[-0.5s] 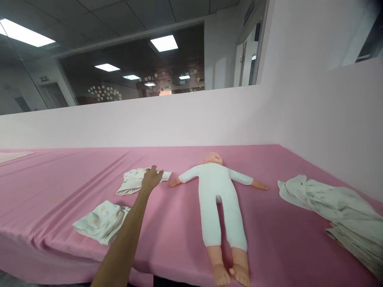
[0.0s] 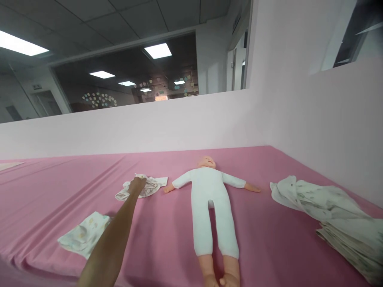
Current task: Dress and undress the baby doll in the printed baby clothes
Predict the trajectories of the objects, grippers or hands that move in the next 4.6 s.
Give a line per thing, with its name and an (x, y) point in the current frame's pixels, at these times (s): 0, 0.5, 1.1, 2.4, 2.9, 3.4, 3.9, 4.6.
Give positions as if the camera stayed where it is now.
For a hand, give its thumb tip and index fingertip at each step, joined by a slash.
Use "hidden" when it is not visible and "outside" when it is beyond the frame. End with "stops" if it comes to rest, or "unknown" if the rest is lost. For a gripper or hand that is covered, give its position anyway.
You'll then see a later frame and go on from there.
white printed baby shirt: (142, 187) (224, 202) hidden (202, 264) (169, 257) (133, 244) (163, 214) (166, 212)
left hand: (148, 176)/(144, 180) (192, 181)/(190, 181) (221, 197)/(223, 195) (162, 250)/(163, 236) (121, 216)/(123, 217) unknown

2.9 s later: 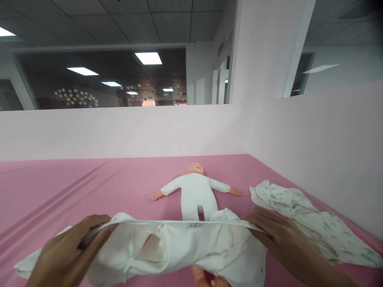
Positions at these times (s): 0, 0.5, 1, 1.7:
white printed baby shirt: (183, 247) (161, 235) (158, 222) (159, 220)
right hand: (250, 228)/(255, 239) (197, 173)/(196, 179) (190, 177)/(186, 175) (194, 176)/(189, 178)

